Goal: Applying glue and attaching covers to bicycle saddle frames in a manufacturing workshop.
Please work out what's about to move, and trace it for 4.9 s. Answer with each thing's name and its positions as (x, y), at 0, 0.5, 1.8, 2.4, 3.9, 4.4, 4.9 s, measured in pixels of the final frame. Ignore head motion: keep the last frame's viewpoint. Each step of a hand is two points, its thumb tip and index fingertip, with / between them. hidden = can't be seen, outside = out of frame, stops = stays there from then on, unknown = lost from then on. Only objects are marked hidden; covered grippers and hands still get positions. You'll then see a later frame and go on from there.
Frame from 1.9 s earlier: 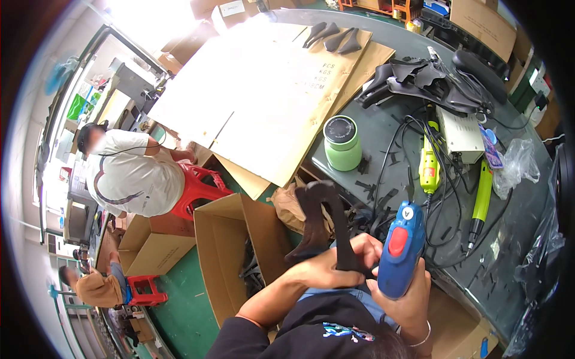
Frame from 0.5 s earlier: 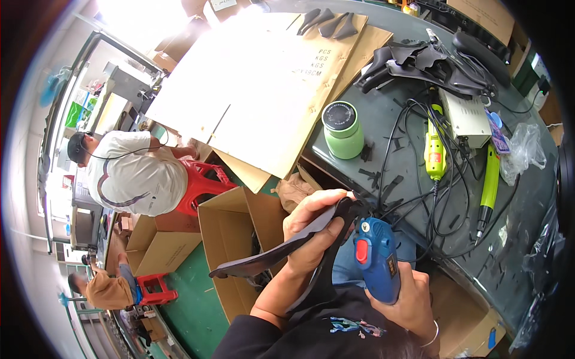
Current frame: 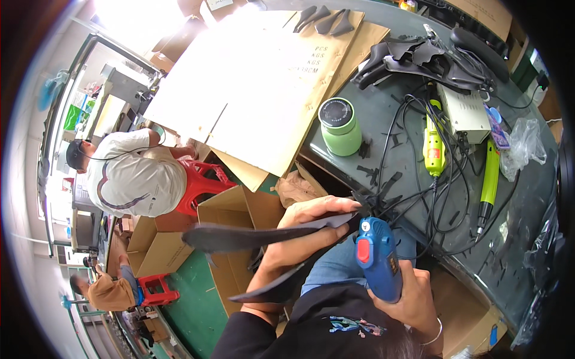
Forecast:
blue electric scissors: (378, 257) (373, 264) (372, 254) (374, 254) (414, 232) (461, 202) (384, 248)
black saddle cover: (274, 244) (251, 204) (302, 203) (310, 222) (344, 255) (358, 237) (305, 215)
left hand: (344, 228)/(357, 205) (334, 230)/(344, 217) (303, 192)/(294, 160) (324, 210)/(316, 183) (361, 270)/(369, 253) (365, 279)/(382, 235) (307, 236)/(309, 206)
right hand: (374, 294)/(392, 268) (380, 299)/(392, 271) (371, 292)/(389, 267) (365, 297)/(384, 270) (382, 276)/(408, 247) (413, 241)/(434, 221) (368, 287)/(390, 261)

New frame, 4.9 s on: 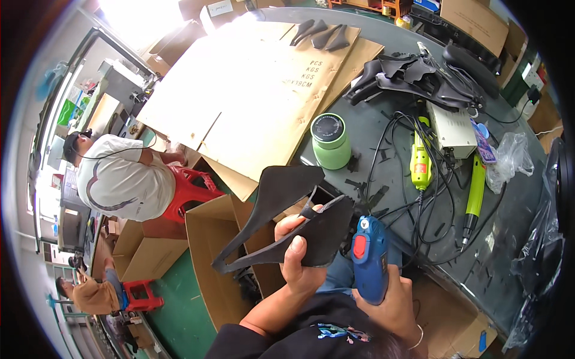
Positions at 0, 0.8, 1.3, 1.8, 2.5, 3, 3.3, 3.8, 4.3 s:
blue electric scissors: (370, 258) (370, 260) (363, 265) (359, 267) (386, 249) (390, 249) (395, 243) (416, 241) (427, 244)
black saddle cover: (295, 224) (277, 212) (264, 209) (267, 209) (203, 249) hidden hidden hidden hidden
black saddle cover: (415, 75) (415, 75) (415, 75) (415, 75) (415, 75) (415, 75) (415, 75) (428, 80) (421, 64)
left hand: (297, 245)/(299, 216) (273, 220)/(295, 199) (283, 227)/(302, 205) (299, 235)/(314, 218) (197, 251)/(199, 249) (291, 243)/(292, 242) (351, 195)/(352, 190) (423, 79)/(414, 66) (391, 43)/(390, 35)
right hand: (355, 295)/(376, 270) (365, 297)/(383, 271) (363, 300)/(378, 274) (360, 303)/(375, 275) (367, 286)/(387, 267) (370, 283)/(388, 264) (371, 275)/(392, 260) (390, 269)/(411, 256) (400, 268)/(419, 256)

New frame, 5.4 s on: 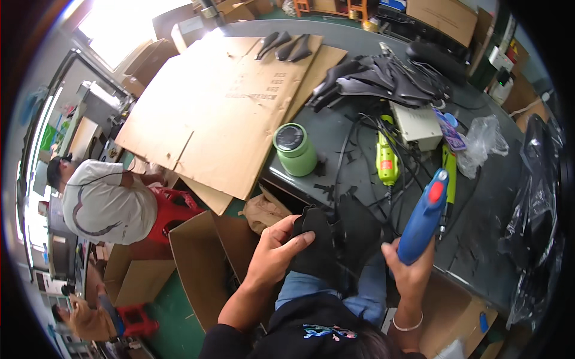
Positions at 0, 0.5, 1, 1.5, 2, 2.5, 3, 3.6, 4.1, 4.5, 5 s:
blue electric scissors: (424, 218) (340, 267) (337, 266) (348, 260) (418, 204) (415, 206) (406, 206) (399, 202) (349, 254) (334, 261) (336, 263)
black saddle cover: (337, 238) (323, 206) (332, 206) (347, 213) (341, 254) (301, 255) (290, 264) (290, 253) (265, 244) (266, 253) (265, 252)
left hand: (317, 238)/(321, 226) (298, 229)/(284, 222) (308, 237)/(294, 230) (322, 248)/(317, 232) (330, 298)/(337, 292) (307, 257)/(341, 236) (328, 261)/(340, 235) (319, 256)/(338, 236) (268, 239)/(283, 199) (269, 253)/(273, 208) (272, 254)/(279, 210)
right hand: (385, 248)/(409, 230) (330, 299)/(352, 276) (324, 302)/(349, 278) (336, 297)/(358, 271) (370, 249)/(396, 223) (375, 251)/(393, 221) (365, 244)/(390, 229) (361, 249)/(387, 230) (331, 295)/(357, 266) (323, 299)/(345, 270) (325, 305)/(347, 273)

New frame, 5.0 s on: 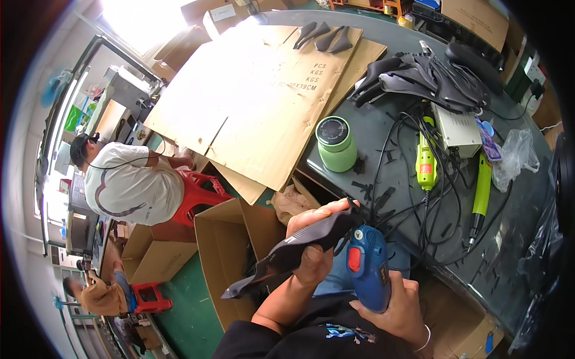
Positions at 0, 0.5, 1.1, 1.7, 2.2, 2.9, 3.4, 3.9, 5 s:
blue electric scissors: (368, 267) (372, 262) (371, 266) (372, 266) (372, 265) (373, 269) (413, 252) (357, 274) (372, 267)
black saddle cover: (296, 249) (276, 224) (270, 228) (273, 228) (268, 170) (325, 216) (330, 214) (298, 242) (266, 248)
left hand: (310, 255)/(321, 208) (321, 221)/(332, 193) (315, 223)/(317, 194) (339, 227)/(337, 200) (336, 233)/(350, 214) (371, 237)/(374, 216) (368, 261)/(369, 248) (314, 204)/(313, 185) (336, 241)/(346, 221)
right hand: (352, 309)/(378, 278) (363, 298)/(387, 274) (363, 300)/(383, 277) (360, 303)/(381, 277) (371, 302)/(387, 277) (355, 317)/(378, 288) (372, 295)/(398, 266) (350, 313)/(370, 281) (368, 303)/(385, 280)

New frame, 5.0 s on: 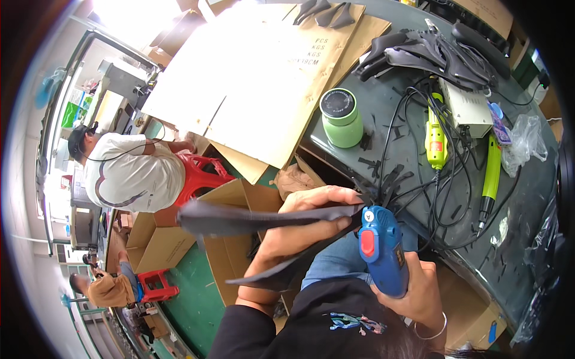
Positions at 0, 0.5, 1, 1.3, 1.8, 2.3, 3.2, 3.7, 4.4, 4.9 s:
blue electric scissors: (383, 250) (378, 257) (375, 259) (371, 258) (379, 244) (381, 245) (381, 241) (381, 239) (374, 248) (433, 220)
black saddle cover: (270, 229) (247, 187) (255, 189) (262, 192) (291, 190) (302, 199) (315, 214) (320, 208) (333, 213) (355, 249)
left hand: (345, 221)/(356, 198) (331, 219)/(341, 208) (341, 226)/(356, 206) (351, 228)/(368, 200) (295, 176)/(290, 138) (319, 188)/(303, 151) (340, 202)/(334, 167) (350, 202)/(351, 175) (357, 219)/(373, 196) (363, 266)/(379, 241)
right hand: (378, 288)/(396, 264) (384, 290)/(398, 265) (382, 291)/(394, 267) (378, 292)/(390, 268) (377, 283)/(395, 259) (375, 287)/(395, 262) (371, 283)/(391, 256) (377, 279)/(397, 247) (371, 286)/(390, 257) (388, 268)/(417, 241)

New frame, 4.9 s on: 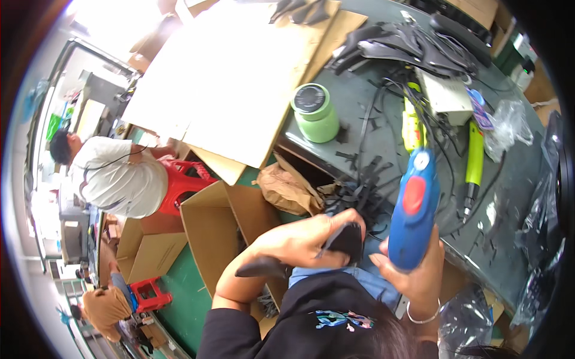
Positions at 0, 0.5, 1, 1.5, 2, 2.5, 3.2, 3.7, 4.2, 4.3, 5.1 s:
blue electric scissors: (413, 210) (453, 181) (433, 186) (430, 185) (434, 186) (436, 187) (363, 240) (372, 242) (364, 245) (361, 245) (374, 229)
black saddle cover: (334, 244) (337, 229) (339, 219) (324, 218) (321, 220) (314, 215) (270, 205) (260, 189) (248, 188) (248, 189) (205, 243)
left hand: (344, 261)/(358, 234) (333, 289)/(361, 227) (330, 236)/(352, 220) (322, 240)/(339, 217) (326, 246)/(342, 223) (313, 239)/(327, 212) (279, 244)/(283, 202) (257, 206)/(280, 179) (275, 210)/(300, 189) (284, 209)/(305, 190) (198, 250)/(202, 247)
right hand: (370, 262)/(398, 232) (402, 227)/(430, 201) (397, 244)/(412, 214) (390, 238)/(412, 213) (392, 240)/(416, 216) (390, 234)/(410, 216) (354, 282)/(377, 256) (366, 283)/(385, 252) (367, 282)/(381, 254) (365, 282)/(380, 254) (366, 268)/(379, 248)

